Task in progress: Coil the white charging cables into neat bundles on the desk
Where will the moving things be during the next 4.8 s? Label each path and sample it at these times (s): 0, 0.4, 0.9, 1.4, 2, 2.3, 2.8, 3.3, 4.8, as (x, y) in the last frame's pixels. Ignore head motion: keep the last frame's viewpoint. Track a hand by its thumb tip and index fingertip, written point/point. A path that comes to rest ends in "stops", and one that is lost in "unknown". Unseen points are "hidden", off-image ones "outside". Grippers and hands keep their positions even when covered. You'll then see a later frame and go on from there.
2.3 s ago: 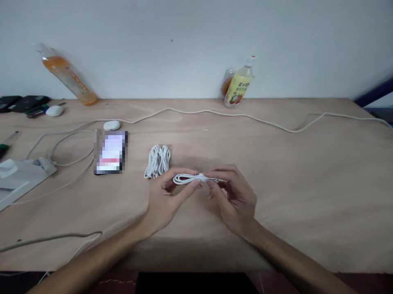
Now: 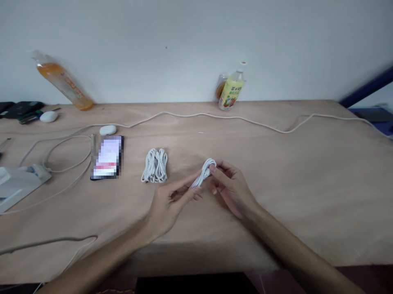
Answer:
coiled white charging cable: (203, 173) (204, 169) (204, 170) (201, 172) (200, 175) (200, 175) (199, 174) (202, 170) (227, 150)
left hand: (200, 190)/(203, 175) (200, 181)/(203, 166) (199, 182)/(204, 168) (194, 180)/(202, 169) (200, 182)/(205, 175) (201, 182)/(207, 177) (200, 181)/(203, 175) (198, 183)/(198, 176) (199, 182)/(205, 186)
right hand: (208, 167)/(205, 169) (199, 179)/(196, 162) (201, 174)/(198, 169) (200, 177)/(198, 164) (197, 181)/(200, 160) (197, 181)/(199, 161) (200, 178)/(200, 162) (207, 167)/(203, 166) (223, 145)/(226, 151)

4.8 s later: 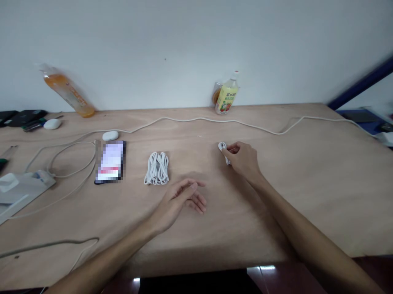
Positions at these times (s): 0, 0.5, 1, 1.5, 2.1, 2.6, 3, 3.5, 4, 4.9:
coiled white charging cable: (154, 167) (154, 167) (154, 167) (154, 167) (154, 167) (154, 167) (154, 167) (154, 167) (155, 166) (196, 172)
left hand: (200, 182)/(205, 187) (201, 184)/(205, 188) (201, 184)/(205, 188) (201, 184)/(205, 189) (201, 185)/(205, 189) (201, 184)/(204, 189) (188, 181)/(192, 184) (151, 150)/(149, 156) (156, 164)/(149, 165) (200, 173)/(203, 174)
right hand: (221, 147)/(224, 153) (223, 147)/(224, 151) (220, 147)/(222, 152) (221, 149)/(223, 152) (227, 151)/(227, 151) (224, 149)/(229, 151) (223, 146)/(229, 141) (210, 157)/(206, 156) (206, 164)/(201, 165) (202, 161)/(196, 169)

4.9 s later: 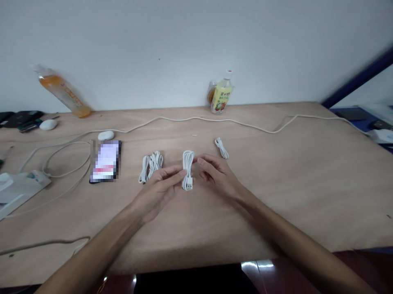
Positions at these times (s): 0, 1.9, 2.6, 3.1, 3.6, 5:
coiled white charging cable: (188, 170) (197, 174) (196, 174) (197, 171) (194, 169) (190, 168)
left hand: (192, 171)/(196, 172) (121, 148)/(93, 142) (126, 140)/(108, 128) (199, 178)/(201, 179) (201, 179)/(196, 176) (198, 176)/(196, 171)
right hand: (195, 160)/(190, 168) (194, 163)/(193, 171) (194, 163)/(192, 171) (195, 161)/(197, 170) (181, 153)/(179, 154) (196, 161)/(195, 159)

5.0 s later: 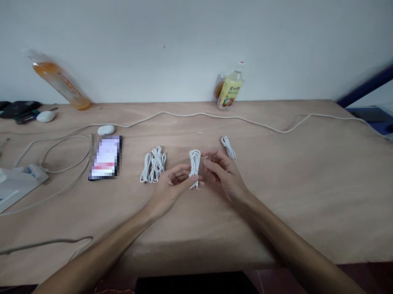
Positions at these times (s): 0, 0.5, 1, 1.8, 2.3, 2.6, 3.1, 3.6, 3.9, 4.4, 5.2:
left hand: (203, 177)/(200, 171) (200, 174)/(203, 176) (194, 171)/(192, 169) (193, 172)/(192, 167) (194, 172)/(197, 172) (198, 171)/(200, 174) (197, 170)/(198, 169) (193, 169)/(193, 167) (192, 172)/(195, 169) (193, 173)/(193, 172) (192, 172)/(189, 174)
right hand: (201, 161)/(199, 158) (197, 163)/(198, 166) (192, 171)/(198, 173) (196, 169)/(193, 172) (196, 171)/(197, 175) (200, 171)/(198, 181) (199, 171)/(194, 177) (196, 166)/(194, 171) (194, 165)/(195, 173) (194, 168)/(196, 174) (196, 170)/(195, 174)

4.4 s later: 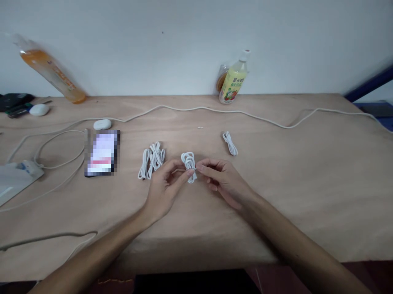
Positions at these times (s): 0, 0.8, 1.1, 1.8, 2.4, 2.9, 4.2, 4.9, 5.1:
left hand: (193, 171)/(192, 170) (192, 169)/(189, 172) (191, 169)/(188, 173) (192, 167)/(189, 170) (192, 168)/(191, 171) (192, 170)/(194, 170) (197, 174)/(203, 169) (195, 167)/(200, 163) (194, 170)/(200, 156)

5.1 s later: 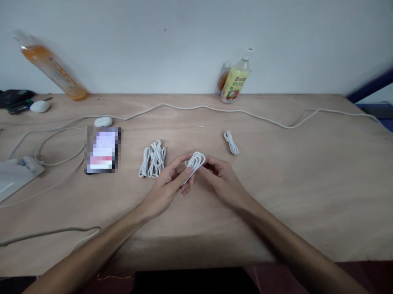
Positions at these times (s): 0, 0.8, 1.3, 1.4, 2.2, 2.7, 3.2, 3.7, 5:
coiled white charging cable: (193, 167) (193, 171) (186, 173) stops
thin white twist tie: hidden (201, 152) (196, 168) stops
left hand: (195, 168)/(201, 154) (192, 175)/(199, 170) (190, 169)/(193, 168) (190, 170)/(193, 170) (189, 165)/(190, 171) stops
right hand: (194, 165)/(192, 172) (205, 153)/(205, 158) (200, 167)/(199, 174) (198, 167)/(198, 174) (195, 168)/(197, 176) (198, 166)/(196, 169) (196, 167)/(197, 173) stops

